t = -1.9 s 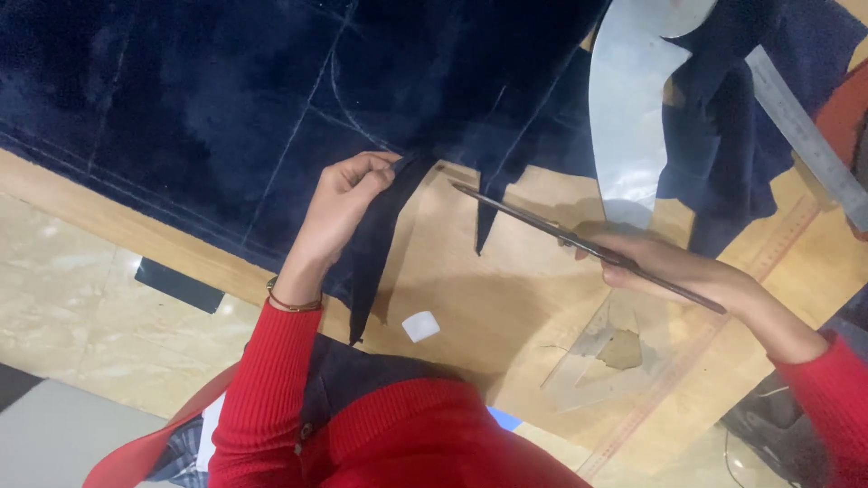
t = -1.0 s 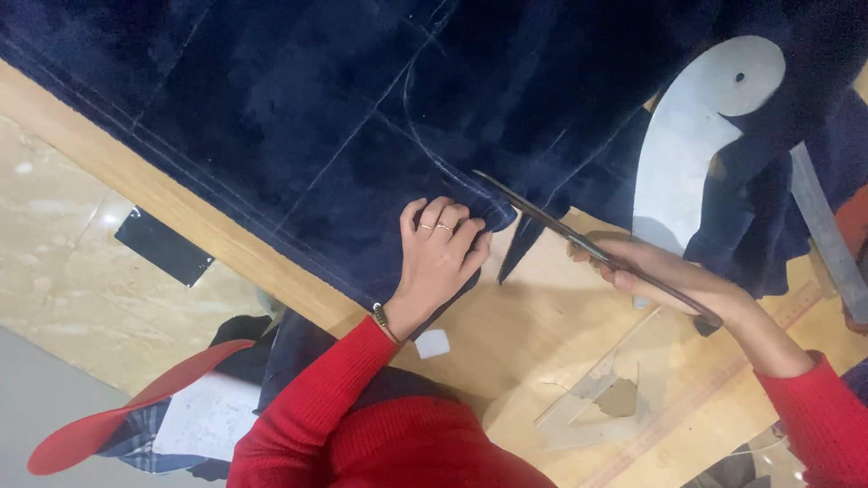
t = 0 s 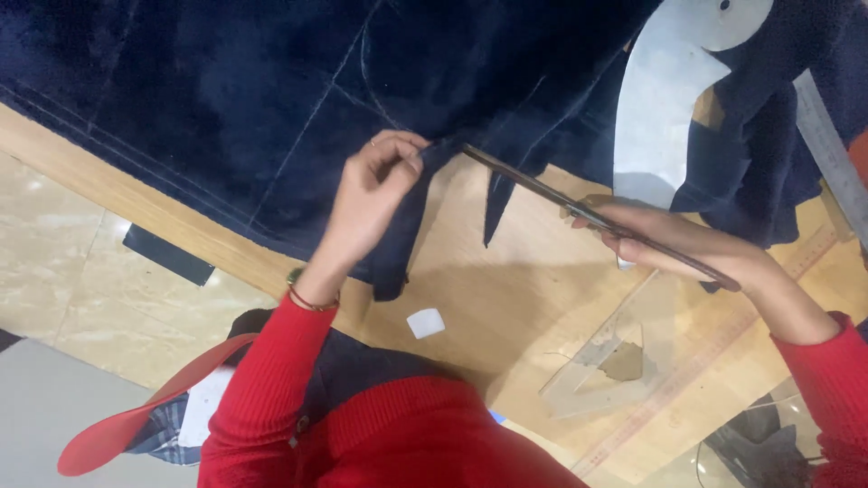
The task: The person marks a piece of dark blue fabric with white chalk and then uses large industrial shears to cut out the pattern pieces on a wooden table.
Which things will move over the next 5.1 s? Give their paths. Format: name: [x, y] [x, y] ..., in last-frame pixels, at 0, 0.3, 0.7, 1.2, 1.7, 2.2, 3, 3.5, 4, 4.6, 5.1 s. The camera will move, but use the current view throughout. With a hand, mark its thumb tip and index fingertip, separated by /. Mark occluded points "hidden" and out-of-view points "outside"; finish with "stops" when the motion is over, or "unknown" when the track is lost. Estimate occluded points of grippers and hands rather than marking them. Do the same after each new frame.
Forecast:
large metal shears: [591, 216] [575, 203] [559, 195] [557, 193] [550, 191] [551, 191] [539, 198] [515, 206] [491, 213] [453, 210] [421, 213]
left hand: [416, 163]/[419, 176] [453, 194]/[446, 195] [473, 199]/[462, 199] [475, 202]/[467, 199] [476, 204]/[467, 201] [473, 204]/[465, 203] [472, 206]/[467, 202] [461, 216]/[460, 203] [448, 232]/[465, 208] [444, 244]/[457, 215] [425, 263]/[463, 218]
right hand: [617, 247]/[566, 228] [600, 231]/[551, 214] [577, 224]/[536, 206] [567, 223]/[543, 197] [559, 223]/[545, 206] [558, 214]/[557, 215] [533, 217]/[542, 221] [509, 226]/[527, 239] [482, 233]/[499, 248] [441, 226]/[450, 243] [398, 206]/[416, 223]

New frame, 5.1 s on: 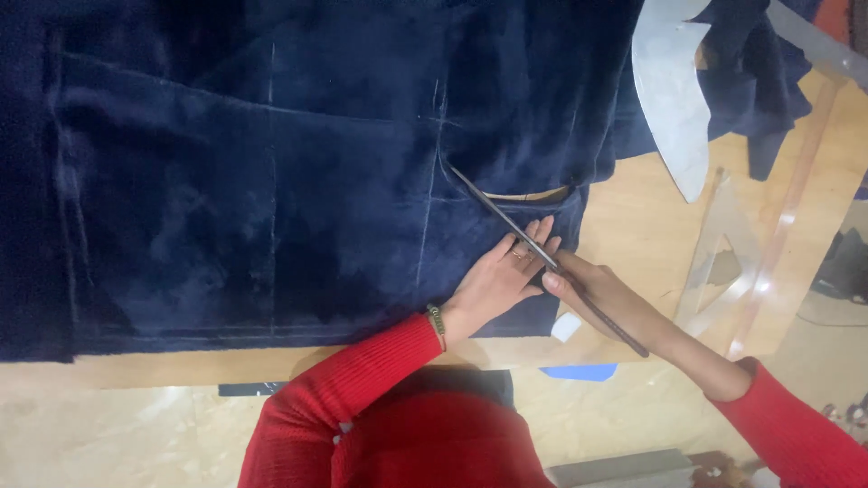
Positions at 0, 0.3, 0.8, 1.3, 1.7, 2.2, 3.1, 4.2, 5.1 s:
large metal shears: [545, 258] [530, 257] [502, 259] [484, 259] [472, 257] [460, 251] [461, 253] [550, 116] [520, 104]
left hand: [546, 286]/[557, 239] [519, 262]/[548, 234] [528, 275]/[558, 242] [539, 293]/[556, 243] [539, 296]/[555, 244] [537, 297]/[555, 245] [540, 296]/[558, 247] [499, 201]/[459, 140] [496, 201]/[458, 139]
right hand: [535, 265]/[536, 264] [522, 270]/[525, 275] [490, 271]/[495, 275] [469, 257]/[461, 281] [453, 250]/[446, 270] [449, 244]/[433, 264] [443, 250]/[436, 273] [559, 129]/[549, 111] [526, 125]/[515, 107]

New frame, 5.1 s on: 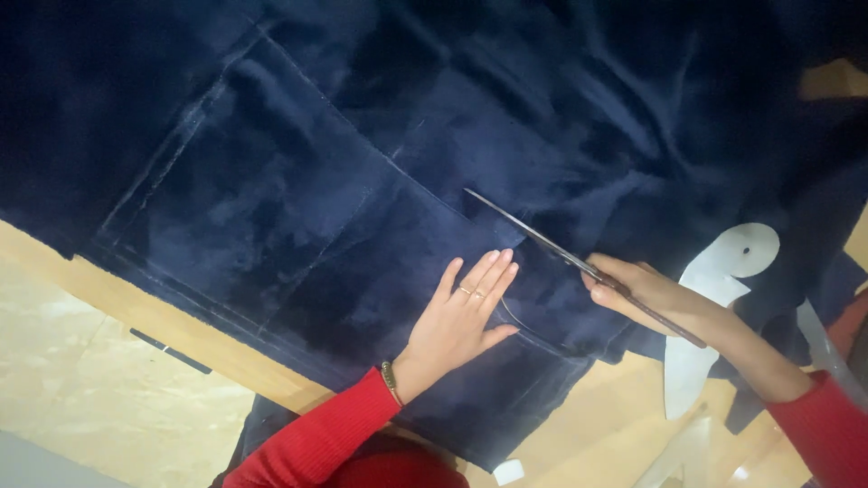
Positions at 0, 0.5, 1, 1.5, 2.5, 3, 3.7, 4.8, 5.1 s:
large metal shears: [579, 264] [554, 247] [520, 228] [489, 212] [439, 180] [405, 147] [388, 129] [423, 219] [282, 255]
left hand: [518, 329]/[518, 265] [516, 329]/[516, 265] [516, 328]/[515, 265] [515, 328]/[513, 266] [510, 328]/[509, 266] [507, 326]/[507, 264] [505, 324]/[505, 264] [257, 198]/[244, 168] [180, 123]/[169, 83]
right hand: [577, 286]/[572, 262] [556, 267]/[550, 255] [510, 244]/[519, 227] [491, 235]/[497, 230] [433, 194]/[467, 229] [404, 158]/[425, 197] [381, 141]/[422, 178] [427, 233]/[419, 259] [294, 281]/[260, 276]

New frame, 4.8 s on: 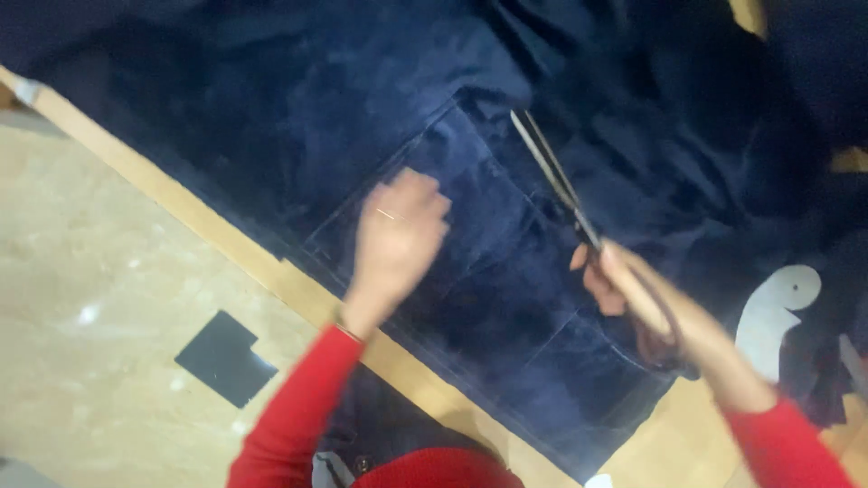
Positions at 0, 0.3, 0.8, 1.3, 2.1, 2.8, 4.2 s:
large metal shears: [591, 239] [473, 263] [378, 201] [405, 128] [413, 128] [436, 394] outside
large dark blue velvet fabric: [461, 149] [461, 149] [446, 86] [440, 94] [438, 109] [582, 362] [582, 362]
left hand: [448, 221]/[450, 197] [388, 164]/[390, 135] [376, 113]/[375, 104] [376, 117]/[377, 107] [378, 115]/[379, 106] [380, 123]/[386, 99] [538, 423]/[560, 394]
right hand: [601, 248]/[578, 271] [494, 280]/[443, 281] [396, 206]/[346, 205] [411, 117]/[379, 127] [421, 122]/[379, 129] [432, 408]/[395, 383] outside

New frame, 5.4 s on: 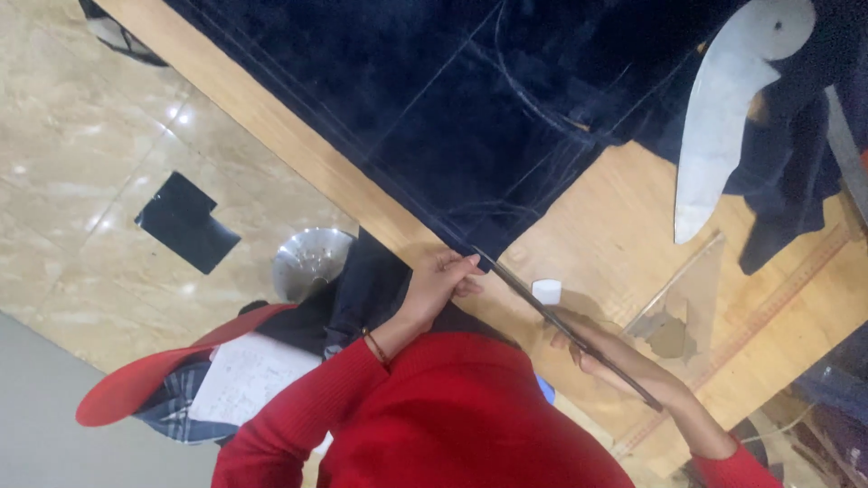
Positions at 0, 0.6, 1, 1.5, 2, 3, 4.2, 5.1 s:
large metal shears: [559, 323] [538, 303] [535, 302] [515, 280] [506, 279] [432, 214] [394, 179] [344, 135]
narrow dark blue fabric strip: hidden hidden hidden [472, 263] [460, 258] [430, 239] [381, 207] [299, 123]
left hand: [476, 256]/[480, 272] [478, 266]/[476, 272] [479, 265]/[477, 270] [482, 271]/[480, 275] [481, 273]/[483, 274] [477, 286]/[484, 285] [435, 267]/[444, 268] [314, 134]/[308, 133]
right hand: [571, 357]/[543, 317] [549, 329]/[516, 288] [545, 315]/[514, 301] [516, 287]/[491, 273] [504, 289]/[489, 276] [432, 224]/[423, 229] [391, 188]/[405, 217] [337, 135]/[347, 161]

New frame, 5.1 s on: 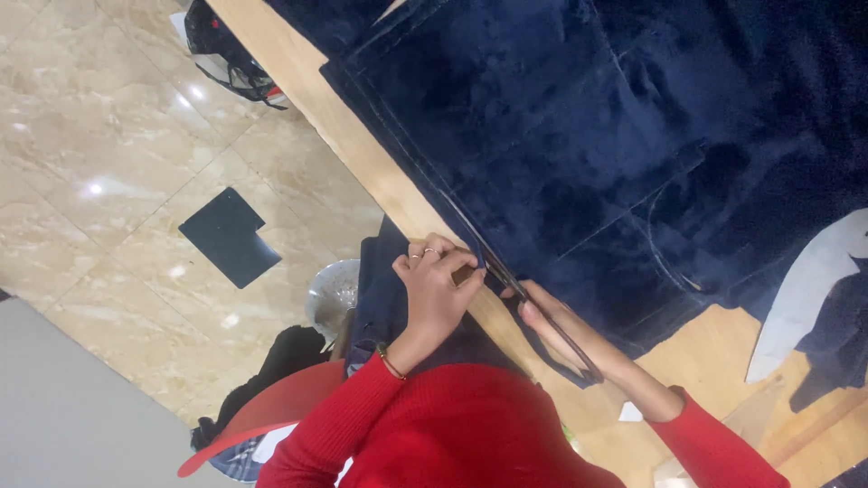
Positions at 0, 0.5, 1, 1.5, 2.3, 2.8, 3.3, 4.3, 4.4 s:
large metal shears: [515, 285] [499, 261] [488, 244] [457, 203] [435, 179] [436, 172] [437, 176] [435, 204] [449, 252]
large dark blue velvet fabric: [604, 129] [604, 129] [604, 129] [604, 129] [604, 129] [601, 98] [614, 104] stops
narrow dark blue fabric strip: [488, 278] [481, 277] [474, 277] [470, 274] [467, 267] [451, 220] [442, 213] [436, 219] [430, 210]
left hand: [481, 271]/[474, 269] [478, 280]/[470, 275] [474, 283]/[468, 278] [471, 284]/[465, 280] [464, 276]/[458, 271] outside [336, 65]/[324, 64] [314, 87]/[302, 87] [301, 128]/[279, 109]
right hand: [523, 297]/[503, 298] [492, 265]/[494, 256] [489, 256]/[493, 274] [462, 211]/[462, 228] [439, 186]/[445, 220] [431, 187]/[450, 213] [433, 189]/[437, 213] [431, 213]/[434, 228] [449, 259]/[444, 257]

